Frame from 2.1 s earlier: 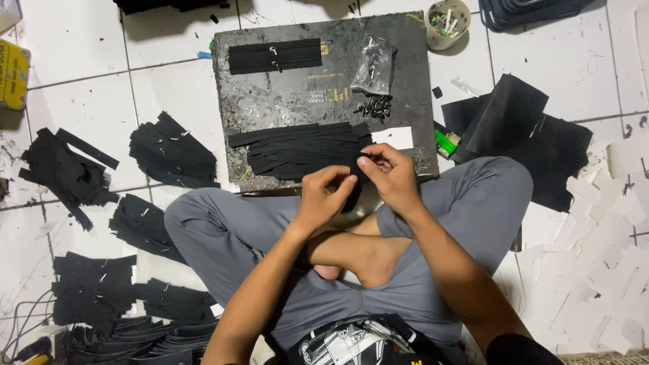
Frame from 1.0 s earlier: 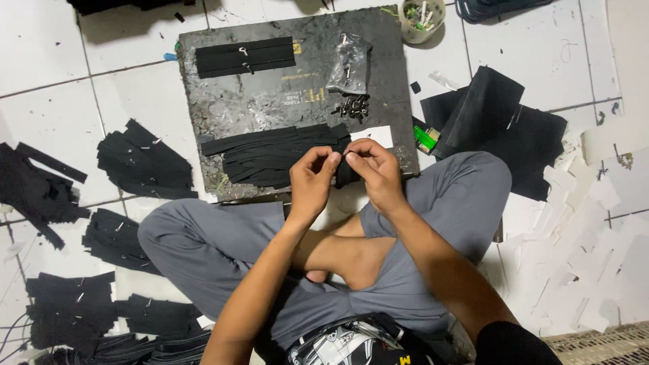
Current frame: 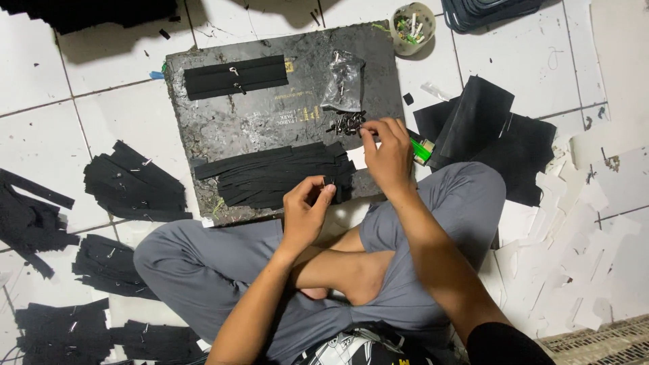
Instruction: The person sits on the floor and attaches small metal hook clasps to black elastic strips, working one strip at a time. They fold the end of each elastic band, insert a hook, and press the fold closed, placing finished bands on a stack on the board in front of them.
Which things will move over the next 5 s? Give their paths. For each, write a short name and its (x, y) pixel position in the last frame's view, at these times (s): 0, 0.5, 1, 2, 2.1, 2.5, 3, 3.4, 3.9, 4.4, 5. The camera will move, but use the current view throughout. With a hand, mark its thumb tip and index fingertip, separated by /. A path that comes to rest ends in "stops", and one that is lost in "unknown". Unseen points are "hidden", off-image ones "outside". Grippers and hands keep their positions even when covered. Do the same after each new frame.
small metal slider clasp: (361, 127) (359, 151) (343, 161) (333, 177) (333, 178) (334, 186) (334, 186) (335, 183) (332, 178) (329, 176) (327, 177)
left hand: (331, 187)/(332, 187) (320, 182)/(322, 181) (314, 179)/(316, 178) (321, 183)/(322, 180) (323, 185)/(321, 182) (328, 188)/(324, 187) (329, 189)/(325, 187) (327, 187)/(325, 186) (326, 184)/(327, 183) (324, 182)/(326, 181) (320, 182)/(323, 182)
right hand: (363, 132)/(365, 130) (372, 146)/(369, 139) (350, 165)/(343, 153) (337, 183)/(334, 175) (337, 184)/(334, 178) (340, 190)/(337, 186) (340, 191)/(338, 187) (341, 187)/(336, 183) (337, 181)/(332, 174) (335, 178)/(331, 170) (334, 178)/(326, 175)

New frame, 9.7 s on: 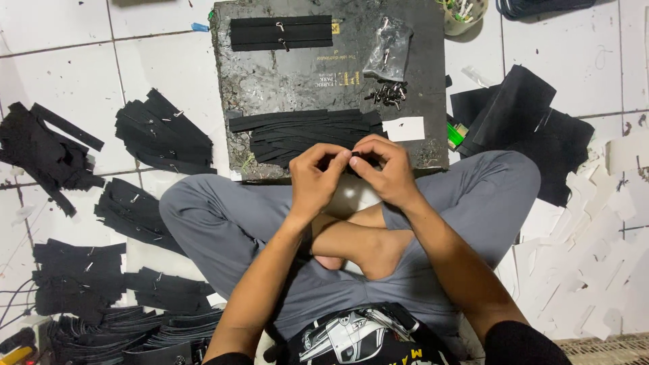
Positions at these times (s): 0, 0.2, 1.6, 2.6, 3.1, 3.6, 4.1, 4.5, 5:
black zipper strip: (351, 161) (338, 157) (305, 117) (268, 41) (282, 39) stops
black zipper strip: hidden hidden hidden hidden hidden (354, 144) (377, 150) (365, 165) (362, 171)
small metal slider clasp: hidden hidden (304, 117) (263, 47) (278, 45) stops
left hand: (346, 154)/(347, 153) (328, 142)/(330, 140) (261, 111)/(254, 108) (258, 78)/(246, 53) (282, 119)/(281, 106) (342, 152)/(348, 133) (374, 163)/(375, 156) (358, 156)/(358, 153) (355, 159)/(357, 160)
right hand: (352, 160)/(354, 160) (346, 167)/(347, 166) (362, 124)/(355, 112) (307, 71)/(307, 44) (361, 143)/(360, 135) (368, 144)/(367, 137) (390, 148)/(389, 126) (371, 158)/(370, 152) (366, 162)/(366, 155)

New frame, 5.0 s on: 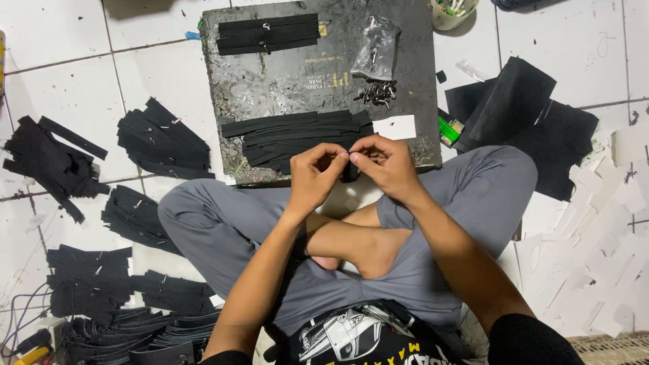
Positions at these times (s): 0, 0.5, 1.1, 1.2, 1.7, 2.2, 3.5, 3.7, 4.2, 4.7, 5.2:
black zipper strip: (350, 166) (351, 161) (358, 161) (360, 161) (359, 155) (359, 145) (341, 161) stops
small metal slider clasp: hidden hidden hidden hidden hidden (398, 101) (368, 132) stops
left hand: (343, 155)/(345, 156) (347, 156)/(346, 153) (358, 160)/(357, 157) (358, 160)/(358, 157) (355, 154)/(356, 153) (354, 137)/(356, 138) (331, 142)/(330, 142) (333, 144)/(334, 146) (336, 148)/(337, 148) (331, 149)/(333, 151) (336, 148)/(338, 148)
right hand: (354, 158)/(354, 151) (353, 150)/(354, 146) (388, 103)/(393, 94) (387, 103)/(391, 98) (388, 101)/(393, 91) (392, 101)/(391, 98) (375, 135)/(364, 123) (371, 137)/(363, 121) (372, 137)/(366, 123) (371, 136)/(362, 122) (367, 136)/(360, 125)

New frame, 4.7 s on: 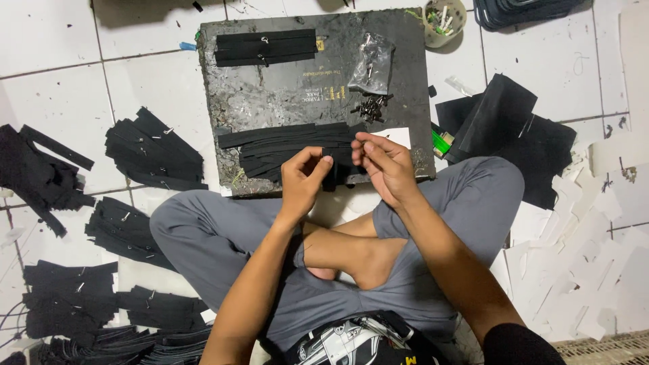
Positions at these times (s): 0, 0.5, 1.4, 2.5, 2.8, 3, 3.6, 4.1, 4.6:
black zipper strip: (336, 168) (340, 167) (344, 170) (346, 170) (347, 171) (348, 173) (347, 172) (350, 170) (349, 166)
small metal slider clasp: (362, 144) (360, 144) (349, 159) (348, 158) (346, 159) (347, 160) (347, 163) (351, 158) (351, 151)
left hand: (329, 160)/(331, 162) (334, 158)/(335, 158) (343, 164)/(339, 165) (339, 161)/(339, 161) (340, 162)/(339, 165) (342, 164)/(340, 165) (342, 166)/(341, 166) (348, 169)/(347, 164) (344, 166)/(347, 163)
right hand: (368, 147)/(359, 133) (364, 147)/(357, 136) (351, 159)/(349, 153) (351, 156)/(348, 150) (352, 156)/(345, 155) (352, 156)/(345, 156) (352, 160)/(345, 160) (353, 155)/(351, 153) (358, 155)/(354, 148)

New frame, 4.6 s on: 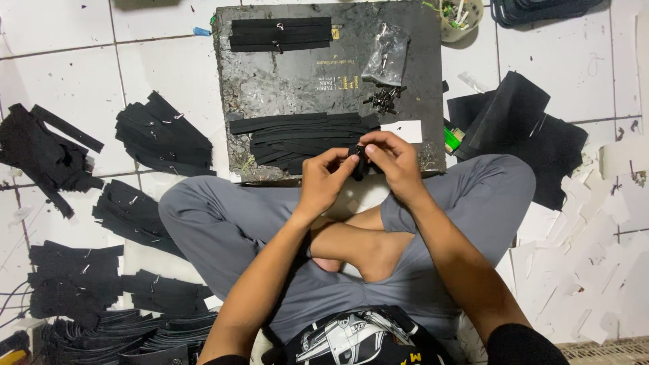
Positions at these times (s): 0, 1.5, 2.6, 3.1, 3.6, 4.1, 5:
black zipper strip: (359, 160) (359, 166) (343, 157) (347, 163) (329, 146) (284, 73) (273, 30)
small metal slider clasp: (361, 145) (357, 151) hidden (347, 157) (337, 151) (288, 74) (271, 26)
left hand: (354, 159)/(357, 157) (355, 161)/(356, 162) (334, 146)/(336, 146) (334, 146)/(332, 146) (299, 134)/(298, 130) (237, 75)/(233, 75) (254, 69)/(236, 40)
right hand: (368, 149)/(364, 142) (358, 155)/(358, 150) (349, 171)/(354, 170) (355, 166)/(350, 146) (354, 165)/(348, 151) (331, 72)/(329, 57) (316, 85)/(311, 68)

